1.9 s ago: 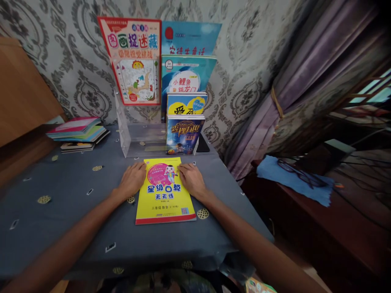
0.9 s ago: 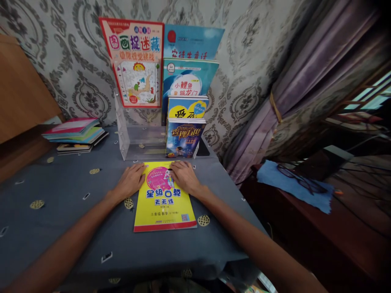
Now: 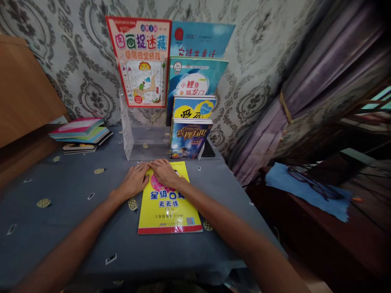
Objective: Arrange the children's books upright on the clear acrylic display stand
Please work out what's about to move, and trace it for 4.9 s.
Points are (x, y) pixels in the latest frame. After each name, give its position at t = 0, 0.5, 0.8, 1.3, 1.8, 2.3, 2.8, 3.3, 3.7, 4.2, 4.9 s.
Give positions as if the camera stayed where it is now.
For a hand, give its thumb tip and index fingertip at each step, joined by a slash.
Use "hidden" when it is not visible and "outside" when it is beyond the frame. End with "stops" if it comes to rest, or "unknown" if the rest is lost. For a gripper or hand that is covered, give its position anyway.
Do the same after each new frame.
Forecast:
left hand: (148, 175)/(152, 168) (148, 175)/(151, 169) (148, 175)/(151, 169) (148, 175)/(151, 169) (148, 175)/(151, 169) (148, 175)/(151, 169) (148, 175)/(150, 169) (148, 175)/(150, 168) (148, 175)/(150, 168) (148, 173)/(150, 167) (143, 186)/(149, 179)
right hand: (153, 171)/(147, 166) (163, 172)/(159, 169) (175, 171)/(171, 168) (182, 171)/(180, 164) (183, 171)/(180, 165) (184, 174)/(180, 168) (188, 188)/(183, 181) (196, 215)/(185, 203) (206, 247)/(192, 233) (204, 242)/(191, 229) (203, 237)/(190, 224)

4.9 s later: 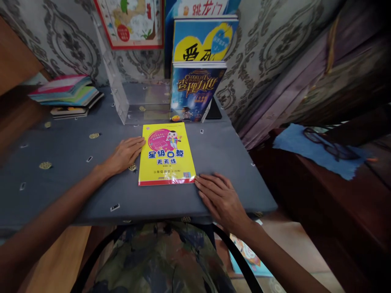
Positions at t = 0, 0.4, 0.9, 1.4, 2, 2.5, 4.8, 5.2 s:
yellow math workbook: (166, 152) (163, 157) (161, 159) (166, 151) stops
left hand: (141, 150)/(148, 144) (131, 176)/(143, 169) (132, 187)/(142, 169) (140, 177)/(147, 161) (129, 191)/(144, 184) (147, 191)/(165, 186) unknown

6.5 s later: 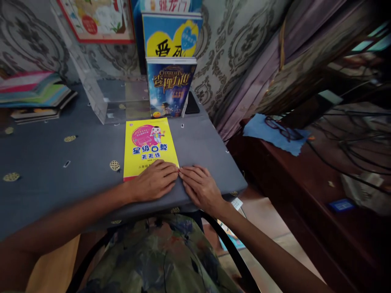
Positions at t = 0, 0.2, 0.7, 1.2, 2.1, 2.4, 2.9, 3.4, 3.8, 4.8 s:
yellow math workbook: (150, 149) (150, 149) (150, 149) (150, 149) (150, 149) (150, 149) (150, 149) (150, 149) (147, 145) (123, 131)
left hand: (176, 183)/(177, 178) (176, 184)/(178, 178) (175, 185)/(179, 177) (177, 184)/(180, 172) (174, 188)/(180, 175) (172, 188)/(178, 175) (139, 146)/(137, 136) (135, 141)/(135, 131) (130, 137)/(133, 136) (99, 119)/(110, 114)
right hand: (184, 182)/(173, 174) (184, 182)/(173, 173) (184, 182)/(174, 174) (184, 182)/(175, 173) (184, 181)/(175, 175) (185, 181)/(176, 175) (145, 158)/(145, 144) (153, 152)/(154, 139) (158, 148)/(158, 137) (151, 123)/(150, 127)

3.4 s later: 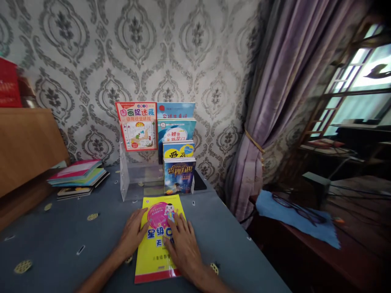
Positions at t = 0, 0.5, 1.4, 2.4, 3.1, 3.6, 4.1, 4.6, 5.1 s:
yellow math workbook: (162, 233) (161, 229) (148, 216) (138, 203) (135, 192) (134, 177) (132, 158) (130, 132) (127, 109)
left hand: (148, 221)/(149, 209) (147, 218)/(147, 215) (129, 203)/(134, 195) (116, 207)/(120, 208) (116, 197)/(115, 197) (117, 182)/(115, 181) (115, 162)/(113, 161) (109, 137)/(110, 135) (108, 117)/(107, 112)
right hand: (165, 237)/(166, 220) (170, 231)/(170, 216) (167, 208)/(165, 209) (161, 205)/(160, 207) (159, 195)/(158, 193) (158, 181)/(157, 180) (157, 163)/(155, 161) (155, 140)/(153, 137) (156, 117)/(151, 114)

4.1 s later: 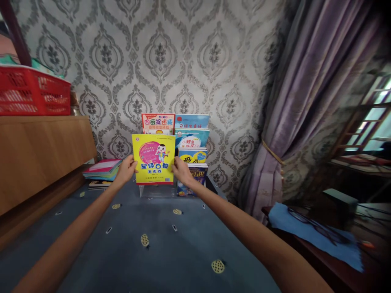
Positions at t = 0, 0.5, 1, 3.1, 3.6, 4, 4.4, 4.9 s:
yellow math workbook: (154, 160) (154, 139) (153, 121) (156, 126) (157, 124) (157, 125) (158, 127) (158, 129)
left hand: (139, 162)/(137, 162) (136, 142)/(136, 140) (137, 126)/(136, 121) (141, 131)/(142, 126) (142, 128)/(143, 124) (146, 128)/(145, 123) (147, 128)/(146, 125) (148, 130)/(147, 127)
right hand: (173, 166)/(172, 164) (173, 146)/(171, 144) (175, 127)/(170, 124) (175, 127)/(173, 128) (175, 123)/(173, 120) (173, 118)/(172, 112) (176, 117)/(173, 110) (177, 115)/(176, 107)

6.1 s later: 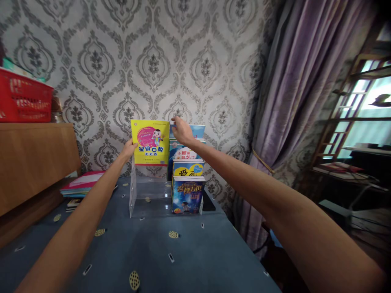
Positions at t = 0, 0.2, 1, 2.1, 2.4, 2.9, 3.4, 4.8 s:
left hand: (140, 144)/(142, 139) (140, 144)/(141, 140) (141, 143)/(141, 140) (138, 141)/(137, 142) (129, 144)/(130, 146) (105, 202)/(105, 195) (96, 196)/(94, 191) (96, 200)/(94, 189)
right hand: (175, 128)/(170, 120) (175, 127)/(170, 120) (175, 126)/(170, 119) (169, 161)/(161, 154) (162, 201)/(154, 195) (157, 241)/(150, 241) stops

